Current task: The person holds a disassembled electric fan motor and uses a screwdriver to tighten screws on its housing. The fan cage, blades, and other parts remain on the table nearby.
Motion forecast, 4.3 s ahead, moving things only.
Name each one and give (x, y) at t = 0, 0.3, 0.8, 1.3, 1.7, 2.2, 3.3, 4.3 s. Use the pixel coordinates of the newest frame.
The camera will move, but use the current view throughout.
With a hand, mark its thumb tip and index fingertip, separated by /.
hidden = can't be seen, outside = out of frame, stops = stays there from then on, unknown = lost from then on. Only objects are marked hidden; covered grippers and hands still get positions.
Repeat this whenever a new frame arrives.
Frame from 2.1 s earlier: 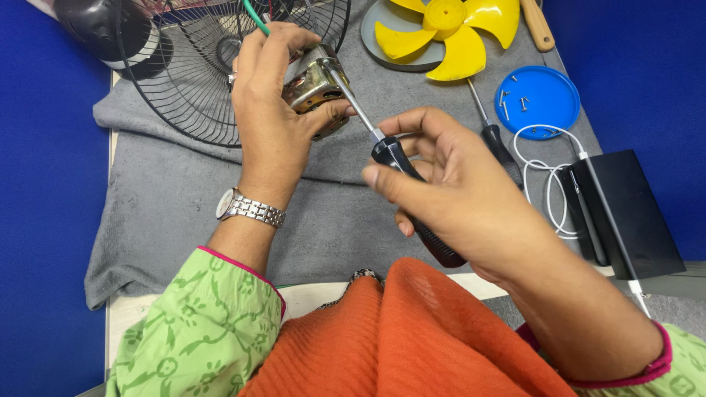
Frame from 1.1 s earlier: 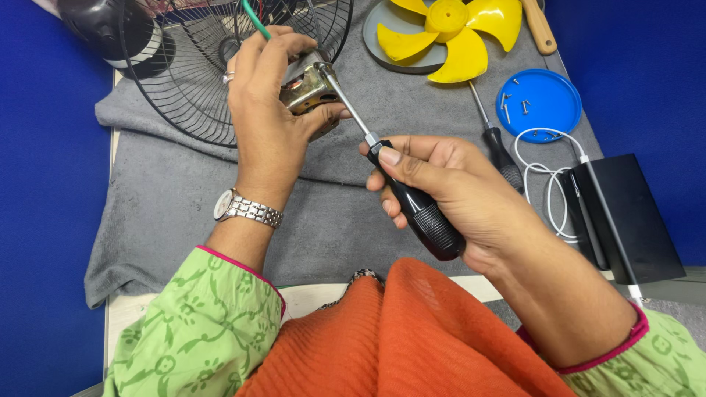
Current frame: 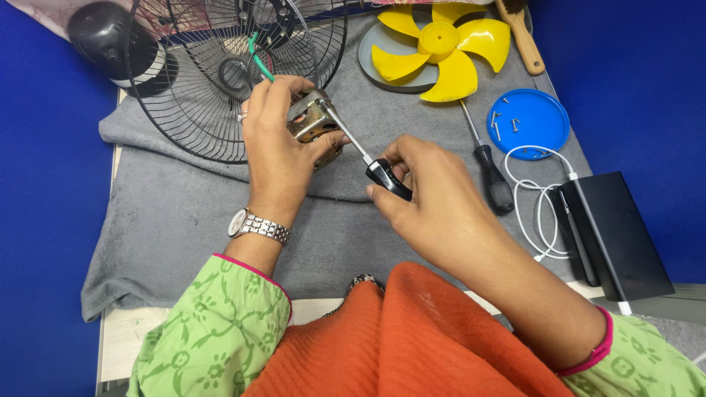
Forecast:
metal fan motor: (314, 124) (311, 122) (313, 126) (299, 90) (295, 96) (296, 95) (298, 94) (320, 96)
screwdriver with glossy black handle: (381, 174) (378, 166) (383, 166) (380, 151) (381, 153) (375, 153) (375, 153) (385, 110)
left hand: (345, 137)/(309, 90) (345, 138)/(305, 92) (346, 135)/(307, 92) (335, 106)/(291, 52) (338, 105)/(284, 58) (338, 102)/(286, 58) (333, 110)/(293, 62) (314, 89)/(284, 55)
right hand: (374, 192)/(387, 166) (376, 179)/(379, 154) (374, 181)/(373, 157) (382, 170)/(367, 118) (383, 173)/(371, 122) (379, 175)/(365, 122) (363, 163)/(357, 124) (333, 133)/(361, 85)

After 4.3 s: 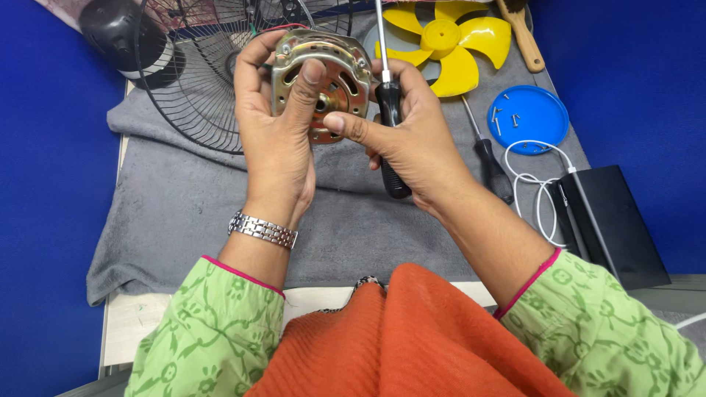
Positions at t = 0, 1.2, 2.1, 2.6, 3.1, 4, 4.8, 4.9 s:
metal fan motor: (320, 84) (354, 124) (321, 108) (323, 77) (312, 79) (310, 79) stops
screwdriver with glossy black handle: (388, 99) (415, 105) (407, 146) (415, 140) (404, 155) (404, 151) (397, 148) (395, 144)
left hand: (313, 75)/(283, 40) (373, 140)/(354, 80) (351, 105)/(308, 58) (363, 81)/(308, 19) (357, 90)/(306, 21) (356, 91)/(307, 33) (351, 99)/(304, 29) (351, 97)/(304, 28)
right hand: (333, 122)/(363, 73) (370, 147)/(381, 84) (398, 145)/(391, 90) (400, 154)/(389, 70) (391, 172)/(369, 94) (388, 167)/(360, 85) (391, 133)/(381, 115) (375, 164)/(377, 122)

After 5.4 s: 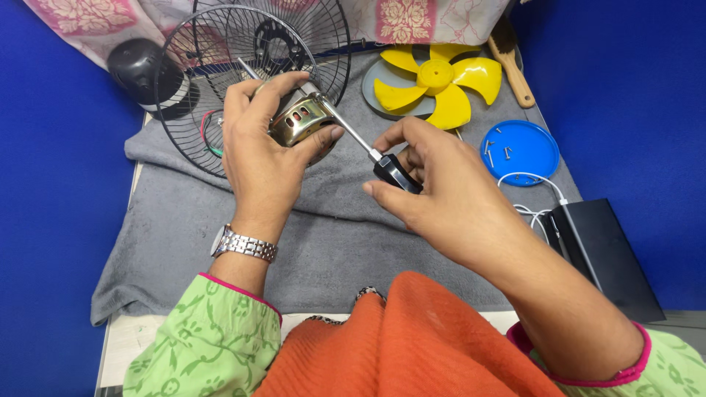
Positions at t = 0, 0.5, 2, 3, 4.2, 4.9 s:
metal fan motor: (301, 121) (305, 128) (308, 137) (308, 142) (291, 111) (294, 114)
left hand: (340, 134)/(301, 75) (339, 144)/(302, 89) (342, 154)/(310, 100) (339, 160)/(310, 106) (328, 108)/(278, 53) (331, 116)/(286, 66)
right hand: (372, 188)/(384, 153) (383, 175)/(386, 154) (369, 191)/(378, 160) (382, 186)/(379, 175) (391, 187)/(374, 120) (390, 190)/(369, 128)

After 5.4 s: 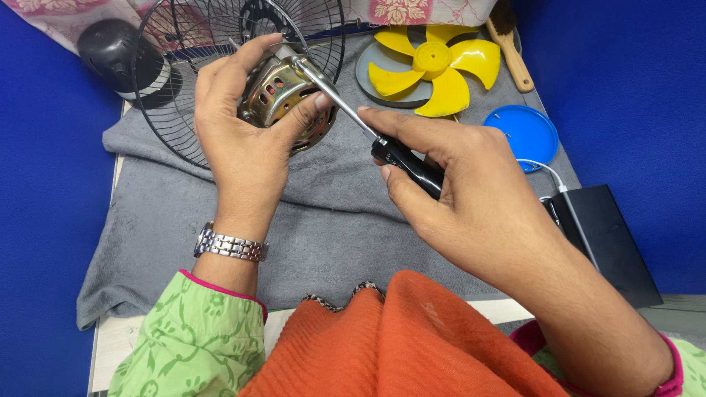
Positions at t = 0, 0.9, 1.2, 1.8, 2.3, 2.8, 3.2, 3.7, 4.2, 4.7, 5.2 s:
metal fan motor: (287, 97) (291, 106) (291, 109) (290, 126) (298, 135) (290, 131) (290, 135) (289, 130) stops
screwdriver with glossy black handle: (386, 149) (396, 144) (387, 150) (380, 157) (398, 149) (383, 160) (387, 159) (385, 161) (389, 153) (382, 164) (379, 162)
left hand: (325, 101)/(276, 49) (332, 120)/(288, 53) (330, 124)/(286, 55) (325, 141)/(289, 86) (331, 154)/(299, 99) (327, 146)/(292, 90) (324, 148)/(288, 96) (325, 142)/(287, 88) (324, 143)/(287, 88) (324, 144)/(284, 88) (321, 144)/(281, 91)
right hand: (393, 177)/(368, 110) (387, 163)/(396, 124) (382, 165)/(380, 127) (364, 163)/(372, 159) (392, 167)/(417, 151) (371, 167)/(381, 162) (379, 174)/(397, 154) (371, 164)/(392, 188) (378, 167)/(416, 165) (373, 180)/(404, 161) (370, 185)/(410, 191)

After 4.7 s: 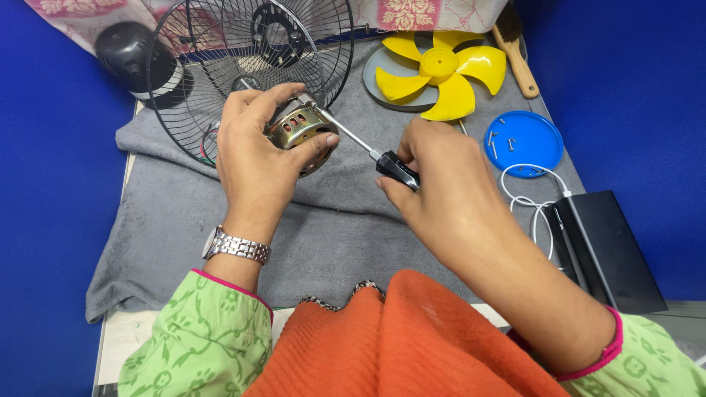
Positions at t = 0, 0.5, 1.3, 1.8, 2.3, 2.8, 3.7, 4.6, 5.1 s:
screwdriver with glossy black handle: (389, 164) (386, 163) (391, 160) (394, 161) (390, 162) (398, 150) (399, 162) (389, 168) (394, 170)
left hand: (333, 143)/(296, 88) (330, 143)/(293, 91) (332, 145)/(296, 92) (331, 150)/(299, 95) (329, 149)/(298, 94) (329, 151)/(301, 96) (329, 155)/(304, 98) (325, 154)/(300, 100) (328, 157)/(306, 103)
right hand: (381, 180)/(411, 162) (377, 185)/(416, 191) (388, 179)/(410, 155) (385, 178)/(406, 139) (382, 179)/(409, 176) (394, 161)/(419, 163) (387, 181)/(419, 166) (375, 185)/(411, 177) (387, 182)/(408, 173)

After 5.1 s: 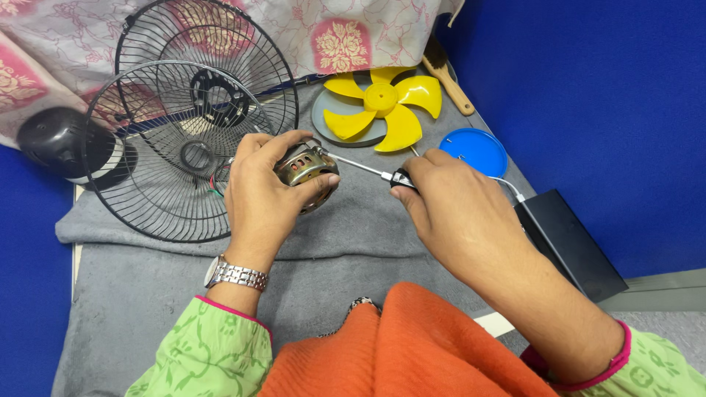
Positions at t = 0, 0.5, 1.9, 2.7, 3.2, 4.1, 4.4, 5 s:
metal fan motor: (306, 172) (309, 172) (304, 177) (299, 177) (286, 154) (278, 138) stops
screwdriver with glossy black handle: (400, 180) (402, 176) (399, 185) (389, 189) (372, 192) (389, 165) (383, 168) (382, 171)
left hand: (334, 183)/(306, 139) (336, 183)/(306, 138) (333, 185)/(301, 140) (329, 188)/(297, 143) (323, 165)/(284, 112) (308, 136)/(260, 96) (310, 139)/(262, 98) (314, 140)/(266, 102)
right hand: (397, 191)/(413, 180) (399, 189)/(425, 191) (388, 199)/(407, 173) (388, 207)/(403, 188) (363, 207)/(383, 209) (396, 186)/(401, 164) (388, 190)/(397, 167) (389, 193)/(396, 171)

